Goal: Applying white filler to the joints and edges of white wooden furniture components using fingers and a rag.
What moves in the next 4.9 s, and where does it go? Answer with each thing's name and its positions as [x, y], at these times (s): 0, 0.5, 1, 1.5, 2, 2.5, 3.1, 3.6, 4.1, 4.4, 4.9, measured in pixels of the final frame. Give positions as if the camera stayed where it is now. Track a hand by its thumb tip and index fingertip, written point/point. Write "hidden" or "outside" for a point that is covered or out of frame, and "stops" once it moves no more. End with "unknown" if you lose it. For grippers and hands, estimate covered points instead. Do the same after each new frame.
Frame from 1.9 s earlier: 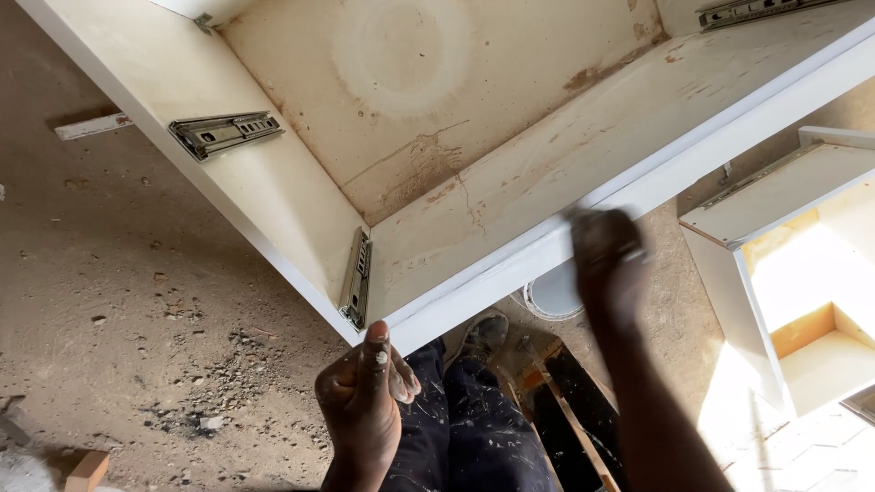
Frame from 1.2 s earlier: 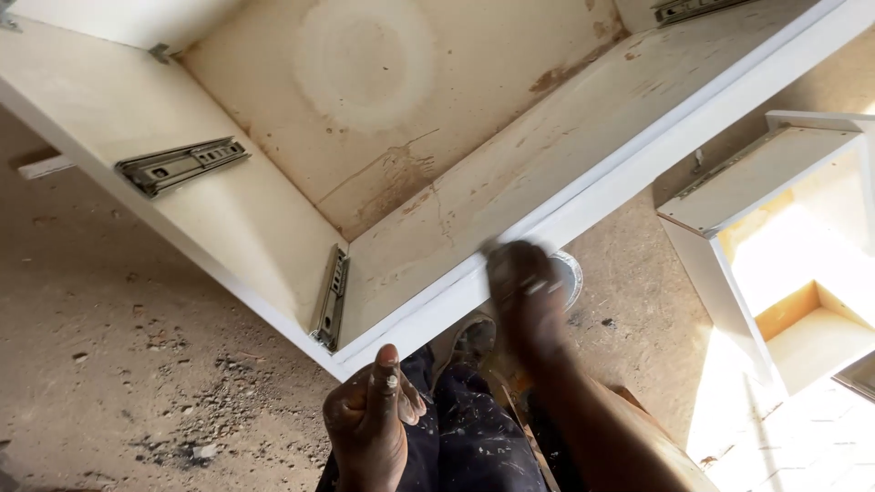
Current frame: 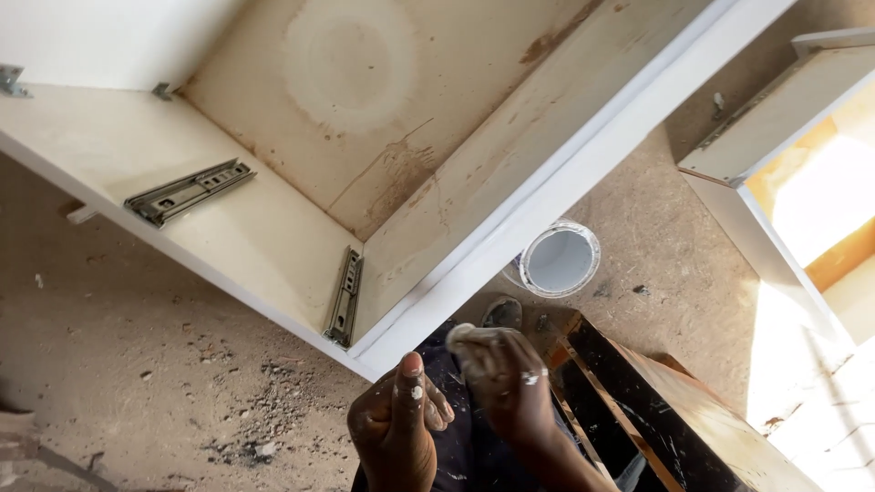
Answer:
white wadded rag: [463, 338] [564, 326] [643, 264] [711, 184] [637, 165] [642, 161] [637, 184] [644, 186] [685, 176] [729, 142] [643, 75]
left hand: [411, 362]/[434, 421] [499, 334]/[508, 397] [580, 302]/[582, 338] [733, 241]/[735, 258] [660, 225]/[659, 237] [640, 217]/[641, 226] [630, 216]/[633, 221] [625, 214]/[628, 217] [628, 188]/[636, 193] [621, 184]/[633, 182] [598, 193]/[623, 190]
right hand: [454, 352]/[459, 335] [562, 337]/[560, 325] [646, 276]/[642, 261] [710, 186]/[705, 190] [638, 165]/[636, 163] [644, 164]/[643, 158] [646, 187]/[643, 185] [644, 177]/[640, 187] [692, 162]/[683, 174] [748, 131]/[725, 124] [649, 85]/[644, 77]

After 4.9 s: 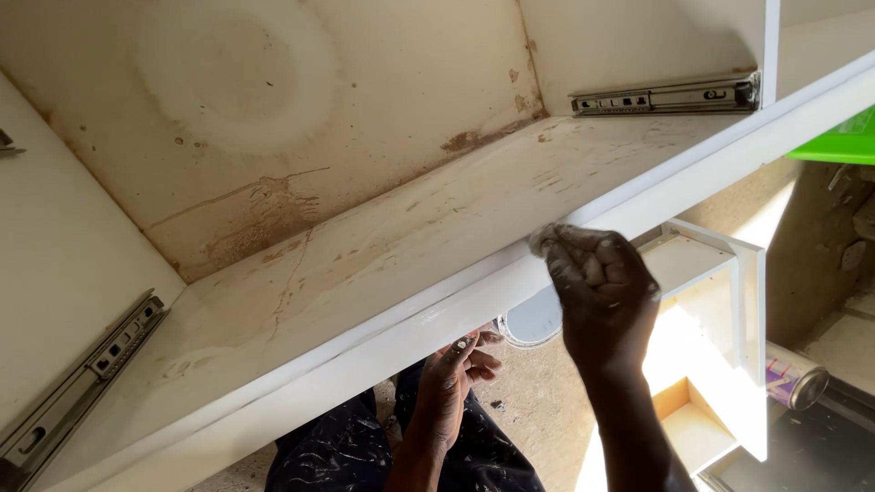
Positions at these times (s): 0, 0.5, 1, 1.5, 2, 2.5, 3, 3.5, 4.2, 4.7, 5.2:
white wadded rag: [545, 241] [573, 229] [648, 188] [575, 225] [717, 152] [645, 186] [817, 111] [620, 311] [607, 305] [717, 256] [732, 234]
open purple can of white filler: [530, 320] [530, 320] [530, 320] [530, 320] [530, 320] [530, 320] [530, 320] [530, 320] [566, 296] [678, 241] [696, 219]
left hand: [472, 336]/[499, 337] [471, 336]/[497, 343] [500, 331]/[516, 321] [557, 313]/[567, 297] [584, 296]/[591, 293] [584, 297]/[594, 297] [579, 295]/[579, 296] [542, 306]/[538, 308] [609, 298]/[543, 290] [741, 242]/[671, 224] [759, 235]/[697, 220]
right hand: [549, 255]/[546, 243] [575, 244]/[569, 235] [658, 189]/[643, 189] [589, 238]/[569, 224] [733, 154]/[704, 157] [658, 186]/[624, 201] [821, 115]/[797, 113] [628, 321]/[622, 308] [609, 308]/[600, 313] [718, 258]/[705, 260] [731, 237]/[727, 238]

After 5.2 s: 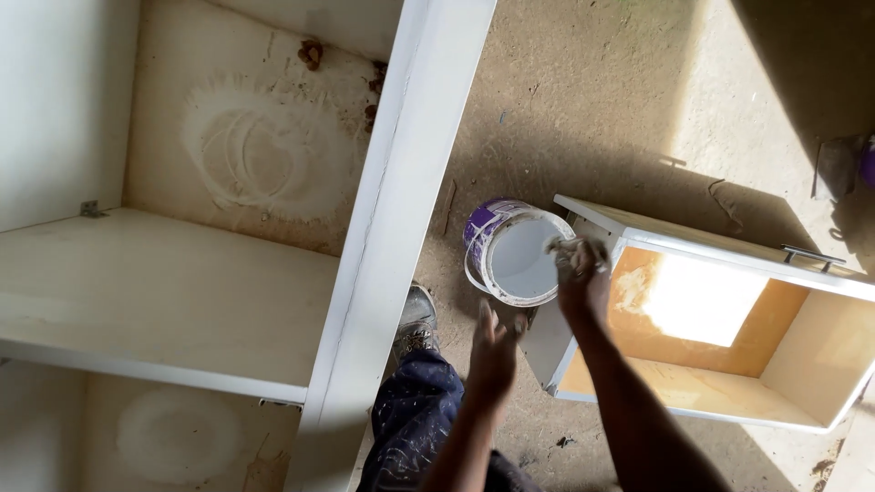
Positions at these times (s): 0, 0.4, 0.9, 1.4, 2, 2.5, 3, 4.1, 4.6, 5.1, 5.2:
white wadded rag: [562, 247] [522, 241] [523, 235] [511, 274] [513, 279] [517, 284] [510, 282] [285, 397] [325, 308] [314, 481] [290, 432]
left hand: [520, 317]/[485, 304] [521, 348]/[502, 333] [498, 340]/[489, 331] [480, 342]/[474, 332] [466, 350]/[464, 336] [455, 354]/[455, 337] [450, 353]/[455, 338] [400, 374]/[431, 356] [402, 358]/[433, 329] [431, 343]/[460, 331] [407, 349]/[450, 312]
right hand: [560, 255]/[562, 254] [518, 240]/[521, 235] [517, 238]/[519, 240] [521, 279]/[517, 272] [515, 267]/[522, 276] [521, 264]/[519, 274] [527, 272]/[509, 275] [296, 409]/[284, 407] [335, 317]/[329, 314] [357, 405]/[350, 406] [298, 456]/[299, 453]

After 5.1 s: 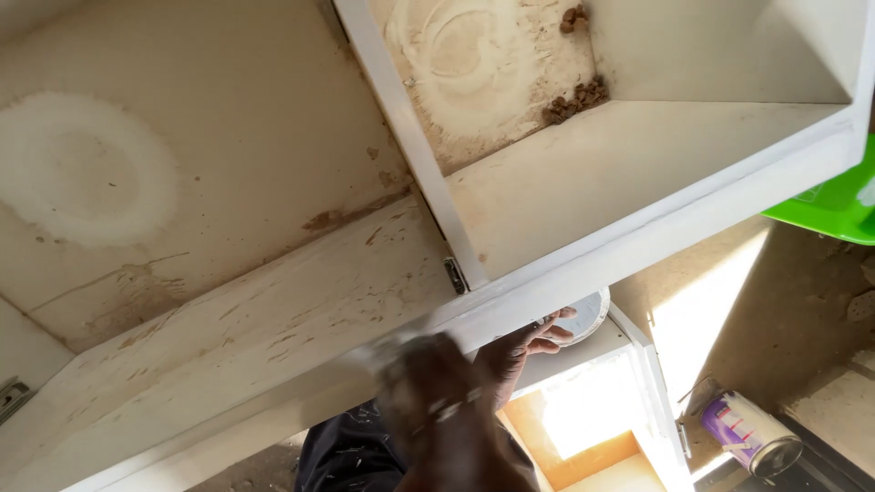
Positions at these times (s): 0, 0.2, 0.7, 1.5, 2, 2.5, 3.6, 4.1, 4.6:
white wadded rag: [372, 358] [457, 311] [808, 151] [528, 281] outside [859, 128] [570, 370] [550, 347] [543, 346]
open purple can of white filler: [580, 314] [580, 314] [580, 314] [580, 314] [580, 314] [580, 314] [580, 314] [570, 304] [600, 315]
left hand: [540, 323]/[556, 329] [516, 311]/[567, 311] [634, 323]/[635, 305] [621, 303]/[612, 295] [650, 312]/[650, 305] [632, 322]/[629, 316] [521, 306]/[505, 285] [504, 309]/[499, 291] [528, 326]/[517, 299]
right hand: [477, 327]/[461, 321] [454, 337]/[451, 333] [836, 152]/[814, 140] [569, 274]/[567, 312] outside [871, 132]/[865, 130] [569, 371]/[569, 371] [553, 351]/[551, 349] [546, 350]/[539, 346]

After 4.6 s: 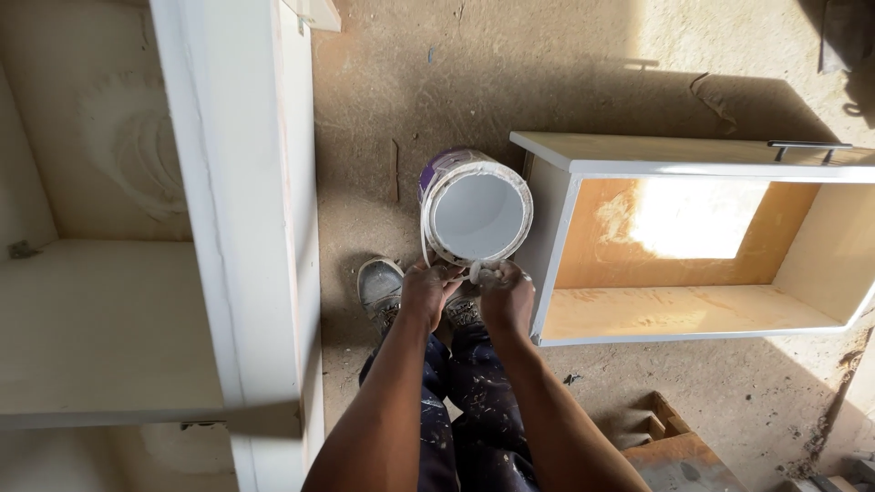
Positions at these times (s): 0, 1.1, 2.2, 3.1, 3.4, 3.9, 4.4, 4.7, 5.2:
white wadded rag: [480, 273] outside outside outside outside outside [835, 417] [681, 312] outside
open purple can of white filler: [474, 209] outside hidden outside hidden outside [833, 370] [683, 274] [658, 290]
left hand: [453, 272]/[440, 248] outside outside outside outside outside outside/[771, 431] [822, 433]/[729, 360] outside
right hand: [483, 275]/[479, 275] outside unknown

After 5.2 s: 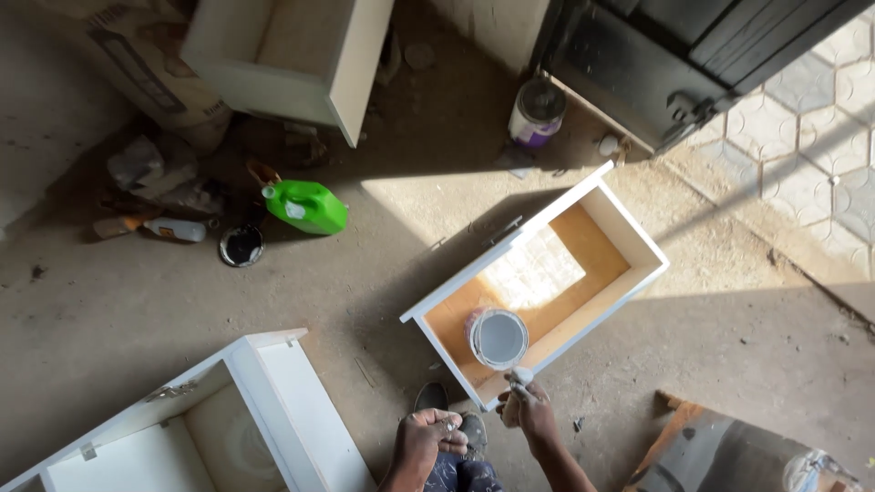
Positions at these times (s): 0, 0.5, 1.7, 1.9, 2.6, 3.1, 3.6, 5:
white wadded rag: [518, 383] [501, 402] outside outside outside outside outside [534, 48]
small white cup: hidden hidden [350, 74] [350, 74] [350, 74] [354, 74] outside hidden
left hand: [459, 415]/[461, 419] [380, 391]/[380, 434] [151, 9]/[160, 18] outside outside [350, 52]/[353, 54] outside [486, 31]/[484, 43]
right hand: [518, 382]/[505, 378] [488, 439]/[479, 395] outside outside outside outside outside [521, 50]/[523, 60]

